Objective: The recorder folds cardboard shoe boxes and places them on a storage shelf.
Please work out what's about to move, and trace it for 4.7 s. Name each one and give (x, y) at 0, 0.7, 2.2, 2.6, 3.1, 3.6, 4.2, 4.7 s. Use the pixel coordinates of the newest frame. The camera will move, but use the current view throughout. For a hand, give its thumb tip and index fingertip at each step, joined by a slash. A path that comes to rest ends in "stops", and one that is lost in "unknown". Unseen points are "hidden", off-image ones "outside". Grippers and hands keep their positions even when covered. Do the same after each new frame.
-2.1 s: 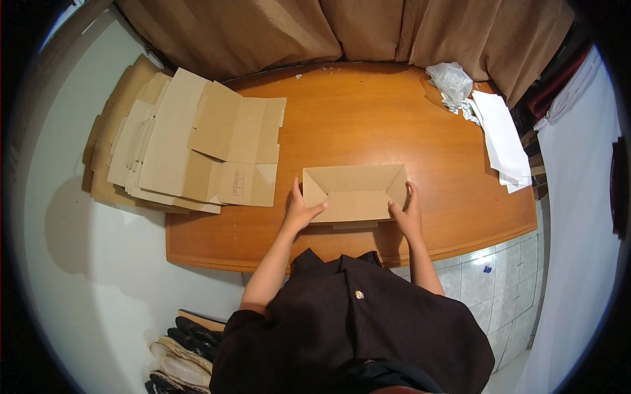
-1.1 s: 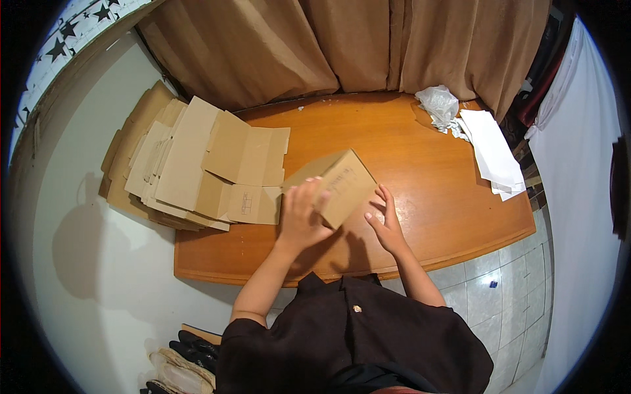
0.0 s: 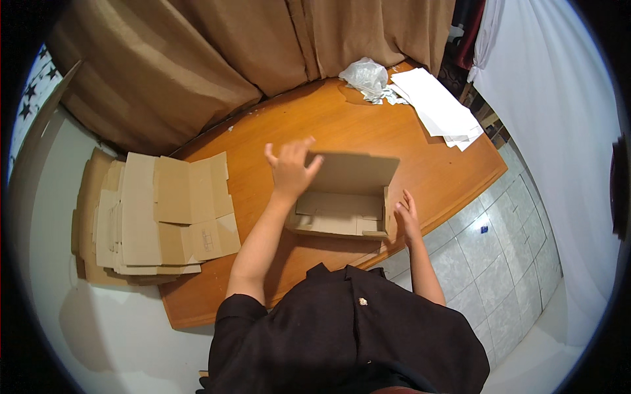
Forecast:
brown cardboard shoe box: (342, 202) (347, 185) (352, 165) stops
white tissue paper sheet: hidden hidden (355, 136) (325, 161) (315, 149) (328, 130) (352, 161) (356, 166)
left hand: (320, 171)/(318, 151) (330, 228)/(321, 220) (336, 183)/(340, 176) (312, 178)/(310, 176) (252, 114)/(255, 120) (277, 117)/(277, 125) (324, 140)/(316, 127) (371, 186)/(377, 171)
right hand: (400, 203)/(404, 191) (395, 185)/(394, 175) (369, 199)/(354, 189) (371, 194)/(367, 177) (359, 147)/(352, 144) (380, 128)/(381, 142) (382, 151)/(388, 158) (389, 147)/(395, 143)

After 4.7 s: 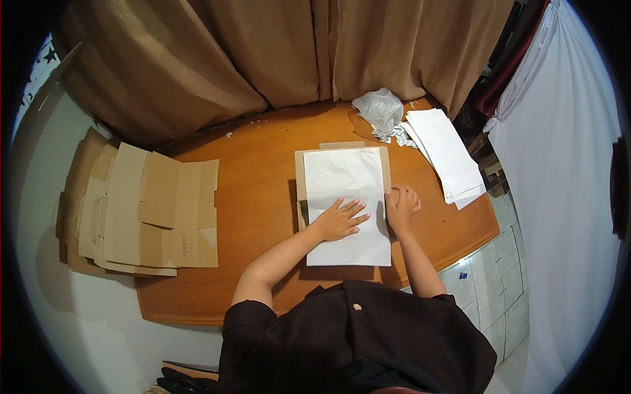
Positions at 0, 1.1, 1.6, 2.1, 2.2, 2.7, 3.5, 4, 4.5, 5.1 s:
brown cardboard shoe box: (343, 209) (343, 209) (343, 209) (343, 209) (343, 209) (343, 209) (343, 209) (341, 213) (334, 208) (333, 221)
white tissue paper sheet: (347, 207) (357, 219) (361, 218) (357, 220) (352, 219) (352, 228) (351, 238) (341, 245) (341, 245) hidden
small silica gel packet: hidden (410, 143) (412, 208) (419, 219) (416, 218) (384, 226) (356, 244) (336, 255) (336, 255) hidden
left hand: (358, 231)/(368, 216) (338, 259)/(336, 257) (340, 221)/(340, 206) (365, 251)/(367, 218) (368, 253)/(363, 232) (349, 232)/(356, 218) (339, 243)/(337, 239) (323, 261)/(318, 250) (300, 252)/(302, 249) (301, 247)/(258, 237)
right hand: (386, 195)/(393, 192) (393, 158)/(396, 148) (401, 216)/(403, 210) (413, 218)/(412, 216) (412, 217)/(410, 215) (385, 222)/(383, 219) (378, 233)/(377, 232) (369, 207)/(382, 187) (377, 187)/(387, 171) (363, 234)/(383, 193)

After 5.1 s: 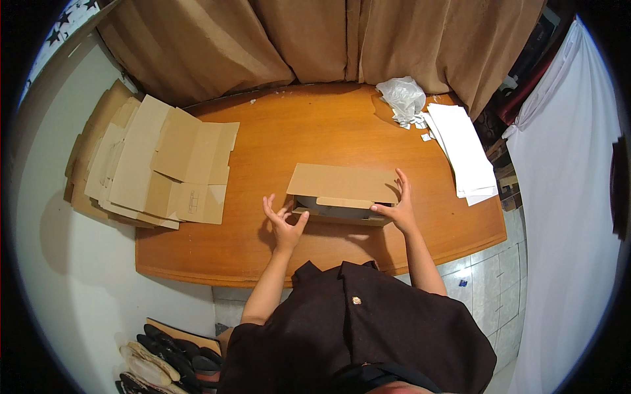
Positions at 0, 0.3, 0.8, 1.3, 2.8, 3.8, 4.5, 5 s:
brown cardboard shoe box: (343, 192) (341, 192) (345, 190) (332, 195) (288, 344) hidden hidden hidden
left hand: (308, 214)/(267, 197) (317, 213)/(300, 198) (318, 211)/(309, 201) (329, 227)/(322, 208) (347, 359)/(316, 358) unknown
right hand: (372, 208)/(396, 171) (367, 221)/(378, 195) (370, 218)/(376, 204) (359, 242)/(359, 215) (352, 331)/(334, 307) unknown

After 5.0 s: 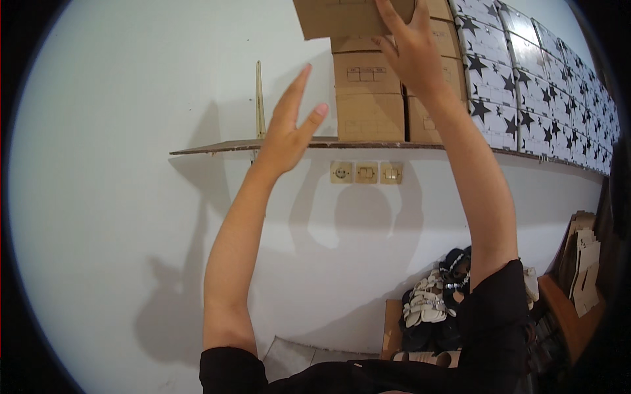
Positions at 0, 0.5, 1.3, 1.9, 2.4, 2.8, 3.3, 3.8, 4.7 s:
brown cardboard shoe box: (353, 15) (342, 17) (360, 15) (376, 14) hidden hidden hidden hidden hidden
left hand: (325, 105)/(306, 68) (352, 136)/(343, 102) (355, 142)/(350, 123) (375, 233)/(375, 212) (493, 354)/(498, 348) (525, 384)/(523, 384) (548, 359)/(553, 351) (562, 340)/(567, 332) (567, 336)/(568, 330)
right hand: (387, 38)/outside outside (347, 29)/(358, 10) (456, 230)/(461, 200) unknown

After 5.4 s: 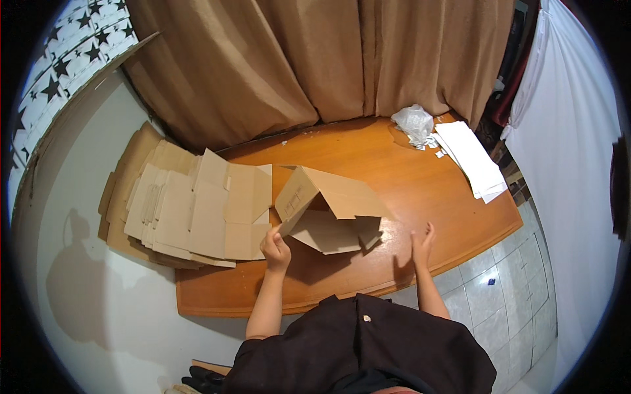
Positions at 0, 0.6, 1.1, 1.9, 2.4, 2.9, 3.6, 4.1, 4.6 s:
brown cardboard shoe box: (330, 209) (344, 213) (364, 220) (380, 240) (363, 245) (374, 242) (381, 240) (402, 224) (441, 196)
left hand: (278, 233)/(280, 227) (284, 224)/(295, 220) (284, 215)/(308, 216) (317, 205)/(328, 200) (308, 224)/(313, 211) (315, 216)/(333, 218) (356, 231)/(353, 199) (367, 203)/(367, 200) (399, 180)/(398, 175)
right hand: (410, 234)/(427, 223) (392, 233)/(390, 229) (426, 227)/(419, 223) (437, 236)/(431, 223) (420, 240)/(411, 240) (428, 246)/(430, 232) (417, 263)/(442, 231) (439, 251)/(456, 221) (464, 213)/(470, 187)

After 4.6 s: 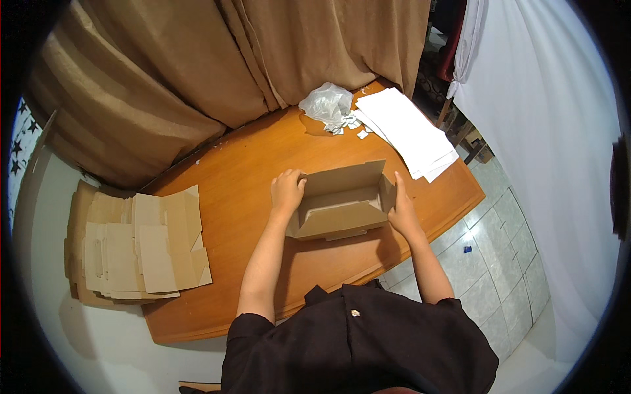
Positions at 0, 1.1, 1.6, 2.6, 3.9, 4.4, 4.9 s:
left hand: (304, 183)/(303, 176) (338, 242)/(343, 235) (339, 232)/(331, 210) (329, 211)/(329, 194) (312, 217)/(287, 189) (320, 217)/(302, 176) (314, 200)/(291, 175)
right hand: (395, 206)/(397, 174) (402, 171)/(407, 161) (384, 192)/(385, 163) (372, 201)/(372, 187) (371, 221)/(377, 203) (369, 234)/(368, 224) (370, 221)/(368, 215)

